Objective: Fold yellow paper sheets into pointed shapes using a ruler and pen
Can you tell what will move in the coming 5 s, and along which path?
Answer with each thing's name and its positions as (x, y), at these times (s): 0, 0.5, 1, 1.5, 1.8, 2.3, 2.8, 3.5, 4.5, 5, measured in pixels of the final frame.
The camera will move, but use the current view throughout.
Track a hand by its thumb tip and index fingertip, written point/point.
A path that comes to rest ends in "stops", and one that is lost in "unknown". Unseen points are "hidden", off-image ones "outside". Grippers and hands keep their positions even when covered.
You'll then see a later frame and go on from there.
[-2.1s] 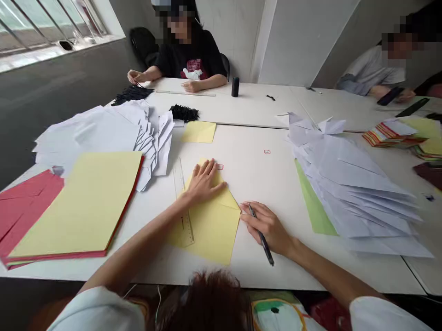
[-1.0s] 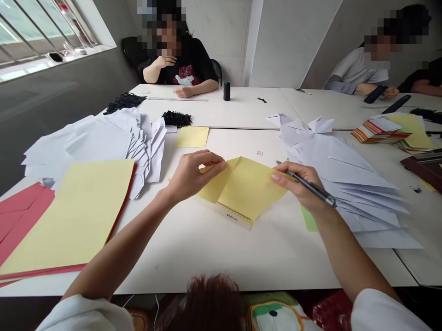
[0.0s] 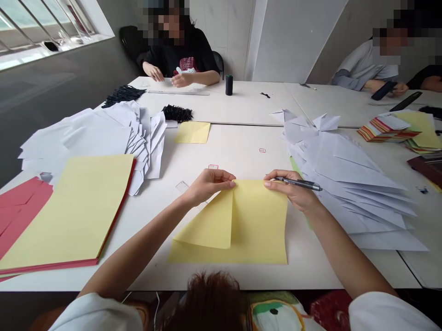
yellow paper sheet with folded corner: (238, 223) (238, 226) (238, 228) (237, 229) (237, 229) (234, 236) (240, 240) (244, 241) (252, 212) (240, 210)
black and silver pen: (298, 183) (292, 187) (290, 188) (288, 189) (288, 189) (279, 194) (274, 196) (265, 192) (288, 180) (289, 183)
left hand: (238, 184)/(236, 183) (238, 187)/(235, 187) (237, 189)/(238, 181) (236, 186)/(239, 183) (236, 184)/(235, 192) (240, 191)/(236, 198) (242, 199)/(238, 206) (234, 205)/(230, 212) (209, 188)/(208, 179) (211, 171)/(212, 166)
right hand: (265, 184)/(265, 183) (263, 186)/(263, 186) (262, 187)/(263, 189) (260, 189)/(262, 190) (261, 188)/(262, 190) (257, 195)/(257, 191) (252, 195)/(252, 195) (248, 192)/(254, 195) (271, 177)/(275, 180) (267, 181)/(270, 185)

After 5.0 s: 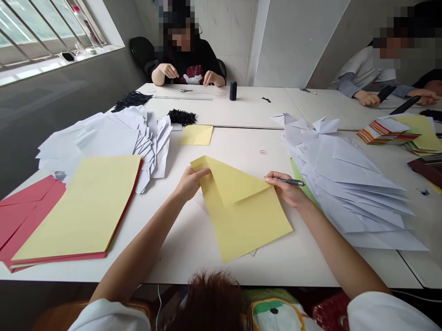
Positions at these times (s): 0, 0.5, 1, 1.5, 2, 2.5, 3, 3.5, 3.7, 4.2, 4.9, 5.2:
yellow paper sheet with folded corner: (240, 207) (252, 217) (250, 213) (244, 216) (246, 219) (247, 220) (246, 221) (245, 224) (246, 223) (247, 232) (252, 244) (252, 242)
clear plastic ruler: (206, 208) (204, 196) (194, 215) (192, 210) stops
black and silver pen: (287, 181) (282, 185) (284, 184) (281, 187) (283, 182) (284, 182) (286, 173) (282, 167) (283, 167) (264, 178) (248, 199) (251, 195)
left hand: (213, 170)/(215, 165) (229, 167)/(238, 173) (206, 198)/(213, 191) (244, 196)/(244, 184) (242, 205)/(246, 194) (241, 205)/(246, 198) (245, 202)/(246, 199) (244, 203)/(245, 199) (244, 203)/(245, 199) (238, 188)/(236, 187) (228, 190)/(226, 196) (221, 185)/(219, 189)
right hand: (267, 179)/(270, 183) (258, 180)/(259, 184) (262, 181)/(263, 182) (262, 177)/(263, 184) (264, 171)/(265, 178) (267, 170)/(266, 177) (263, 163)/(261, 168) (258, 163)/(259, 164) (258, 162)/(257, 164) (242, 171)/(241, 177) (228, 195)/(235, 200) (229, 194)/(235, 200)

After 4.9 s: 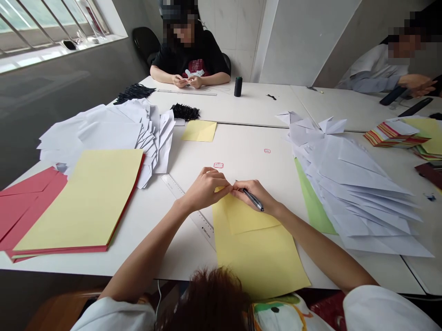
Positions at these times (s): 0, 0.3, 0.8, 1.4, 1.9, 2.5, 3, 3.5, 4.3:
yellow paper sheet with folded corner: (256, 244) (256, 242) (256, 235) (342, 158) (364, 177) stops
flat yellow paper sheet: (88, 199) (88, 199) (88, 199) (88, 199) (88, 199) (80, 205) (79, 204) (125, 174) (235, 207)
clear plastic ruler: (193, 211) (193, 211) (193, 211) (193, 211) (193, 211) (195, 221) (201, 209) (224, 190) hidden
black and silver pen: (251, 198) (255, 194) (259, 193) (402, 156) (415, 158) (225, 234) (231, 232) (257, 205) (285, 200)
left hand: (232, 188)/(229, 194) (224, 183)/(222, 187) (223, 178)/(221, 183) (208, 164)/(208, 164) (208, 166)/(207, 166) (148, 170)/(127, 160) (136, 180)/(125, 179) (162, 158)/(165, 159) (218, 173)/(211, 158)
right hand: (231, 193)/(238, 199) (233, 192)/(238, 198) (239, 191)/(243, 197) (367, 150)/(369, 152) (396, 160)/(406, 159) (209, 237)/(205, 219) (220, 230)/(214, 222) (250, 197)/(245, 196) (262, 185)/(261, 189)

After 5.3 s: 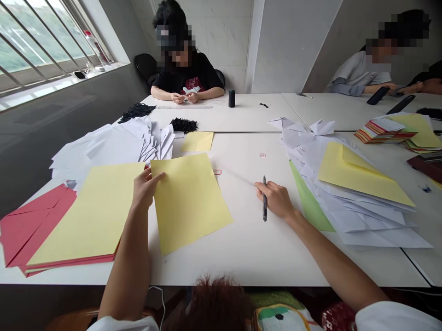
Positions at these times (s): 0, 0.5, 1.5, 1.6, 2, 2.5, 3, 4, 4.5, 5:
flat yellow paper sheet: (188, 200) (228, 214) (234, 219) (230, 219) (226, 221) (232, 218) stops
black and silver pen: (264, 199) (274, 196) (269, 195) (268, 196) (266, 196) (264, 192) (262, 189) stops
left hand: (169, 174)/(164, 168) (210, 187)/(198, 167) (213, 191)/(219, 183) (212, 189)/(217, 182) (220, 194)/(219, 182) (221, 191)/(216, 178) stops
right hand: (263, 190)/(256, 190) (270, 187)/(261, 183) (264, 188)/(254, 183) (264, 188)/(253, 183) (261, 189)/(252, 184) (257, 184)/(250, 182) (255, 181)/(249, 176) stops

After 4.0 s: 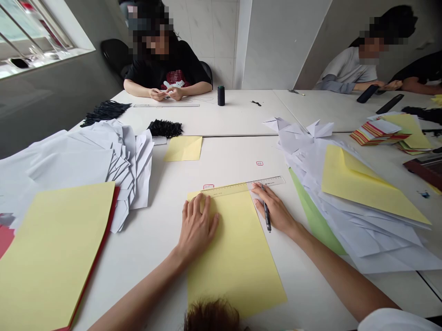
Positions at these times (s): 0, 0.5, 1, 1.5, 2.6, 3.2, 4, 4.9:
left hand: (217, 215)/(211, 197) (217, 215)/(211, 198) (217, 215)/(210, 198) (217, 215)/(211, 198) (216, 215)/(212, 198) (218, 212)/(217, 204) (232, 209)/(220, 195) (232, 210)/(220, 195)

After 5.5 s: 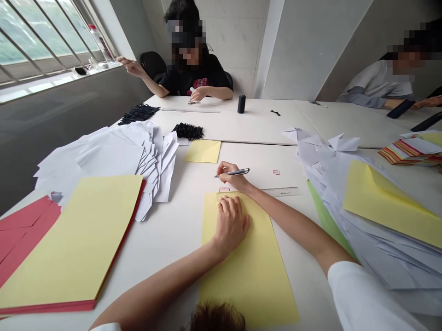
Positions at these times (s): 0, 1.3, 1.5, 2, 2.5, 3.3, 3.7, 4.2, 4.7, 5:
black and silver pen: (233, 173) (222, 173) stops

